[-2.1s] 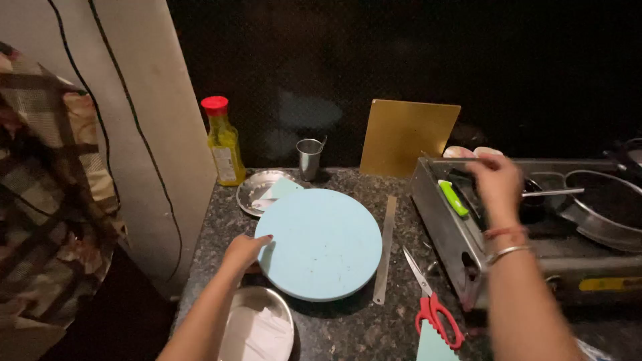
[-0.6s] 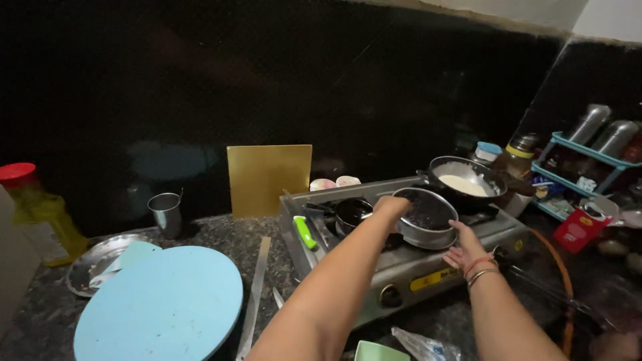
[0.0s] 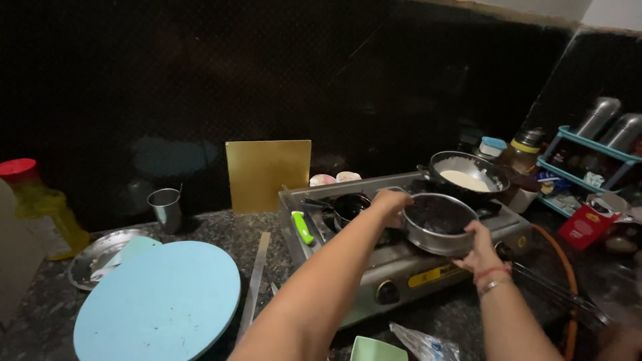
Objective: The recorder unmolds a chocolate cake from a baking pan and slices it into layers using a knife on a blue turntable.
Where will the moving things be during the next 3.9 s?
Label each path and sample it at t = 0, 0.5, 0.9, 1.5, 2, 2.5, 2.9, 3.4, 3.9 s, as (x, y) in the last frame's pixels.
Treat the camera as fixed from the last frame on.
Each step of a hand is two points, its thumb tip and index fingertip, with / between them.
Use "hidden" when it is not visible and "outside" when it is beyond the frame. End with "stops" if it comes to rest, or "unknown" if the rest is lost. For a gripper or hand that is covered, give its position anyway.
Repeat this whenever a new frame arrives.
round metal cake pan: (439, 224) (430, 206) (211, 251) (170, 280) (196, 288) (174, 290) (148, 276) (112, 270) (121, 269)
chocolate cake: (439, 216) (434, 198) (209, 242) (169, 274) (195, 281) (173, 283) (146, 269) (110, 263) (123, 263)
empty steel plate: (399, 206) (376, 206) (254, 243) (96, 290) (10, 329) (30, 354) outside stops
left hand: (412, 198)/(408, 203) (371, 169)/(370, 186) (179, 227)/(203, 224) (94, 270)/(113, 272) outside (3, 336)/outside (118, 247)/(149, 255) (79, 253)/(105, 250) (98, 243)/(116, 259)
right hand: (465, 226)/(458, 226) (478, 212)/(461, 201) (269, 236)/(252, 237) (223, 252)/(218, 249) (243, 260)/(238, 258) (225, 259)/(220, 257) (216, 246)/(207, 246) (234, 279)/(239, 291) (267, 221)/(273, 215)

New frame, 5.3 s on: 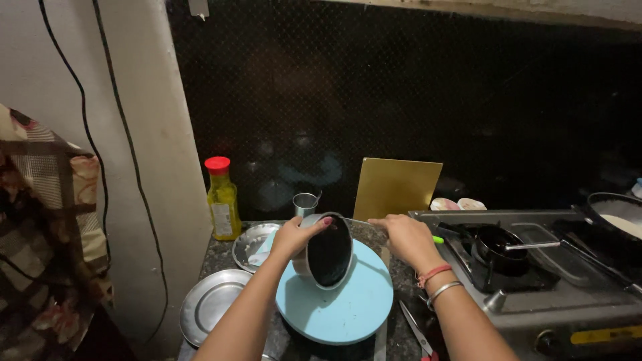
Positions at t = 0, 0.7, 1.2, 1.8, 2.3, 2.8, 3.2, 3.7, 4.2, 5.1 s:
chocolate cake: (329, 252) (336, 254) (337, 257) (336, 263) (333, 260) (337, 261) (335, 262) (333, 257) (325, 242) (320, 249)
green-handled knife: (393, 230) (394, 233) (395, 237) (397, 261) (374, 304) (376, 301) (368, 320) (378, 323) (364, 300) (382, 256)
left hand: (328, 222)/(305, 227) (340, 230)/(312, 225) (343, 234)/(315, 222) (347, 241)/(318, 227) (336, 236)/(309, 231) (339, 243)/(310, 237) (337, 245)/(310, 240) (325, 237)/(299, 239) (302, 238)/(300, 257) (305, 221)/(289, 231)
right hand: (393, 237)/(370, 223) (375, 235)/(372, 230) (380, 235)/(379, 233) (377, 250)/(382, 257) (367, 304)/(351, 295) (369, 293)/(357, 291) (355, 314)/(342, 312) (354, 298)/(332, 304) (361, 237)/(349, 247) (384, 263)/(363, 239)

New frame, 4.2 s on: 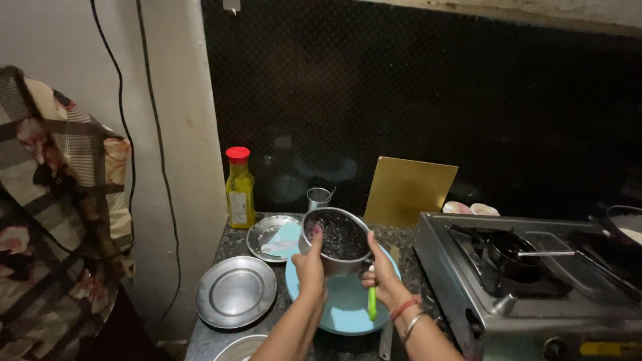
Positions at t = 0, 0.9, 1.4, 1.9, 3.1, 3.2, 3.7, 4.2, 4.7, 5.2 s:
round metal cake pan: (336, 242) (328, 240) (332, 240) (342, 238) (343, 254) (347, 235) (344, 247) (346, 207) (346, 245) (338, 243)
chocolate cake: (337, 235) (332, 241) (337, 242) (346, 247) (343, 235) hidden hidden hidden hidden hidden
green-handled knife: (372, 293) (393, 251) (369, 289) (372, 310) (380, 295) stops
left hand: (315, 229)/(311, 248) (319, 212)/(303, 222) (337, 218)/(313, 222) (349, 228)/(321, 223) (304, 217)/(330, 237) (301, 208)/(329, 222) (307, 232)/(324, 229) (317, 200)/(333, 200) (317, 218)/(331, 216) (286, 236)/(322, 228)
right hand: (372, 233)/(360, 241) (394, 258)/(375, 235) (362, 294)/(350, 284) (352, 290)/(332, 282) (360, 269)/(374, 228) (363, 252)/(378, 226) (369, 237)/(363, 240) (375, 205)/(367, 211) (372, 226)/(362, 229) (368, 232)/(357, 235)

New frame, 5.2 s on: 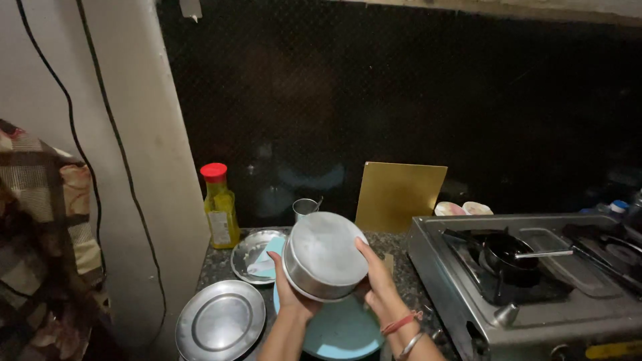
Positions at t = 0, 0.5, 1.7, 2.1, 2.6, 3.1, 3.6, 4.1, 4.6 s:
round metal cake pan: (326, 256) (326, 261) (335, 264) (339, 265) (321, 268) (311, 260) (318, 271) (328, 268) (324, 273)
chocolate cake: hidden hidden hidden hidden (319, 252) (314, 259) (322, 272) (332, 274) (329, 277)
green-handled knife: (373, 314) (373, 314) (373, 314) (373, 314) (371, 304) (370, 297) (385, 268) (388, 264) (353, 345)
left hand: (269, 253)/(308, 241) (275, 257)/(319, 240) (296, 245)/(314, 242) (307, 247)/(319, 246) (282, 238)/(320, 250) (290, 249)/(303, 245) (302, 256)/(308, 245) (319, 260)/(322, 235) (314, 267)/(314, 239)
right hand: (358, 242)/(346, 245) (306, 258)/(327, 211) (364, 240)/(351, 245) (364, 247)/(356, 254) (329, 296)/(331, 259) (378, 320)/(386, 305) (390, 279)/(385, 259) (399, 277)/(386, 252) (367, 345)/(347, 350)

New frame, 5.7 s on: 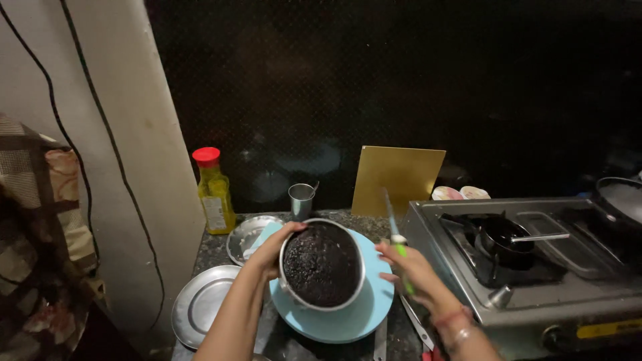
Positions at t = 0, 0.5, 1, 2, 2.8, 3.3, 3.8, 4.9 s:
round metal cake pan: (322, 265) (336, 235) (305, 241) (323, 239) (319, 236) (324, 234) (325, 230) (334, 268)
chocolate cake: (322, 265) (337, 230) (311, 241) (327, 247) (327, 245) (332, 245) hidden hidden
green-handled knife: (397, 241) (381, 255) (380, 256) (373, 276) (334, 314) (345, 315) (360, 336) (378, 265)
left hand: (301, 224)/(313, 231) (314, 229)/(317, 232) (295, 220)/(274, 225) (328, 232)/(300, 218) (332, 236)/(298, 227) (340, 243)/(302, 232) (343, 247)/(304, 228) (307, 234)/(294, 241)
right hand: (384, 242)/(376, 247) (371, 243)/(361, 246) (387, 268)/(389, 252) (374, 283)/(362, 269) (346, 318)/(321, 310) (359, 323)/(333, 309) (371, 327)/(346, 322) (356, 250)/(356, 260)

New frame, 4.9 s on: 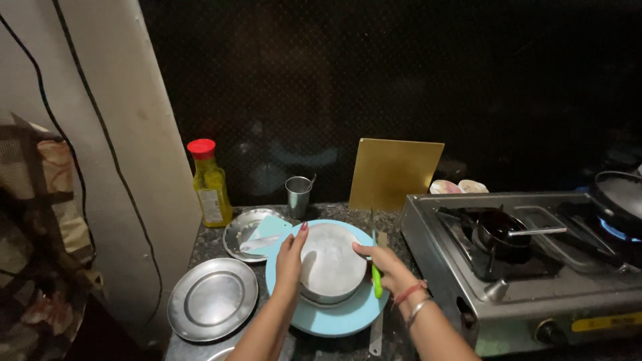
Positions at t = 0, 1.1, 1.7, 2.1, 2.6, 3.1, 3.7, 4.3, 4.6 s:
round metal cake pan: (331, 264) (337, 224) (355, 213) (361, 220) (370, 221) (372, 227) stops
chocolate cake: hidden (331, 281) (331, 281) (331, 281) (331, 281) (332, 279) (330, 287) (349, 261) (351, 261)
green-handled knife: (375, 261) (390, 219) (363, 199) (363, 216) (377, 224) (319, 283) (338, 259) (317, 256) (395, 251)
left hand: (304, 229)/(292, 236) (301, 204)/(298, 200) (286, 279)/(271, 269) (271, 293)/(266, 267) (278, 288)/(261, 260) (304, 270)/(298, 257) (304, 274)/(300, 258) (319, 278)/(315, 270) (325, 276)/(317, 277)
right hand: (353, 246)/(354, 255) (366, 203)/(364, 210) (369, 227)/(370, 212) (369, 238)/(369, 219) (377, 233)/(378, 226) (322, 307)/(326, 294) (326, 269)/(330, 263) (328, 276)/(335, 272) (378, 248)/(393, 245)

